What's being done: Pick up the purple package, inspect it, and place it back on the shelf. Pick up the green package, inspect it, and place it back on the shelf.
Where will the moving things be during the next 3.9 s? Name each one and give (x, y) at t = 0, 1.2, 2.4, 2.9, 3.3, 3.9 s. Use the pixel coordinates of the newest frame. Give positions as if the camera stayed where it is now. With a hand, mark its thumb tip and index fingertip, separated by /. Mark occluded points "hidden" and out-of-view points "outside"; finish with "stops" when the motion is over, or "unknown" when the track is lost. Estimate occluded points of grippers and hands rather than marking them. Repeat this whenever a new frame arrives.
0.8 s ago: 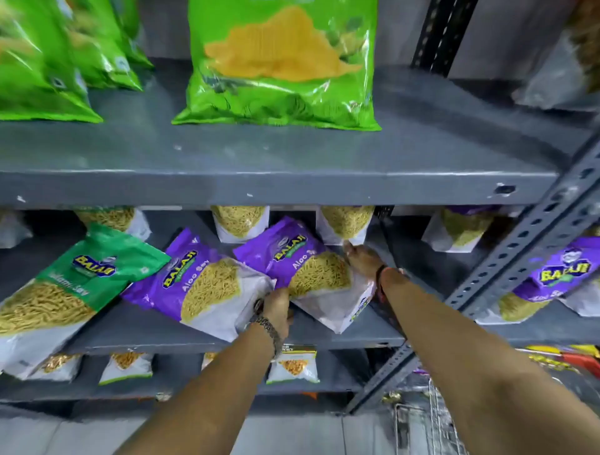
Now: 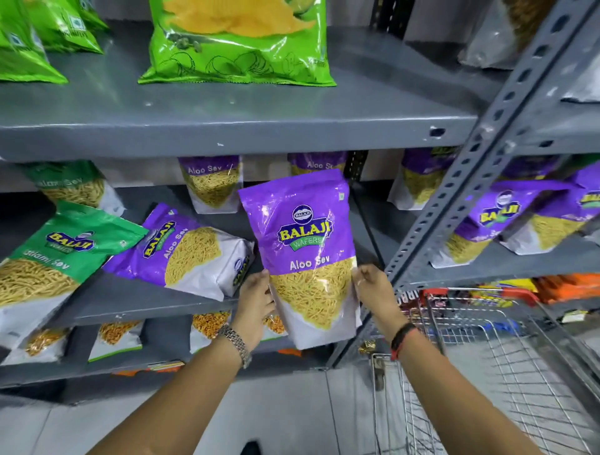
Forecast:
purple Balaji Aloo Sev packet: (306, 258) (307, 214) (314, 221) stops
purple Balaji Aloo Sev packet: (185, 253) (185, 253) (178, 253) (192, 268) (200, 268) (182, 220)
left hand: (269, 270)/(274, 274) (268, 212)/(273, 214) (157, 288)/(162, 289) (152, 284)/(151, 290) (153, 270)/(148, 284) (139, 217)/(138, 223)
right hand: (354, 271)/(349, 280) (347, 218)/(344, 218) (202, 229)/(219, 232) (250, 270)/(244, 279) (268, 291)/(256, 291) (241, 234)/(229, 230)

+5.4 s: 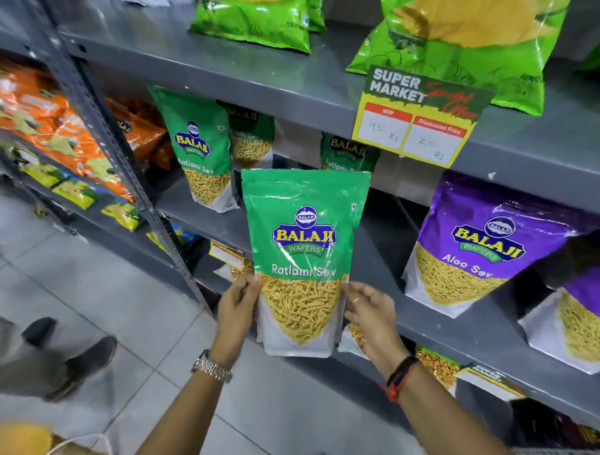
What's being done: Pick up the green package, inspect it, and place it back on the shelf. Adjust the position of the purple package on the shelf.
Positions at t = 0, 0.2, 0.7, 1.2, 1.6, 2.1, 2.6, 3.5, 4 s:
purple Balaji Aloo Sev packet: (574, 314) (574, 314) (574, 314) (574, 314) (574, 314) (574, 314) (574, 314) (574, 314) outside
green Balaji Ratlami Sev packet: (303, 263) (293, 268) (325, 230) (352, 216) (331, 201) (317, 190) (310, 195) stops
left hand: (261, 277)/(265, 291) (247, 287)/(254, 301) (281, 235)/(285, 250) (328, 246)/(320, 233) (315, 237)/(300, 218) (308, 225)/(284, 204) (419, 278)/(409, 272) (435, 301)/(430, 296) (555, 350)/(564, 337)
right hand: (343, 286)/(335, 285) (339, 290)/(331, 292) (358, 263)/(350, 261) (365, 258)/(374, 255) (339, 243)/(338, 241) (335, 236)/(334, 229) (464, 307)/(490, 300) (532, 351)/(544, 342) outside

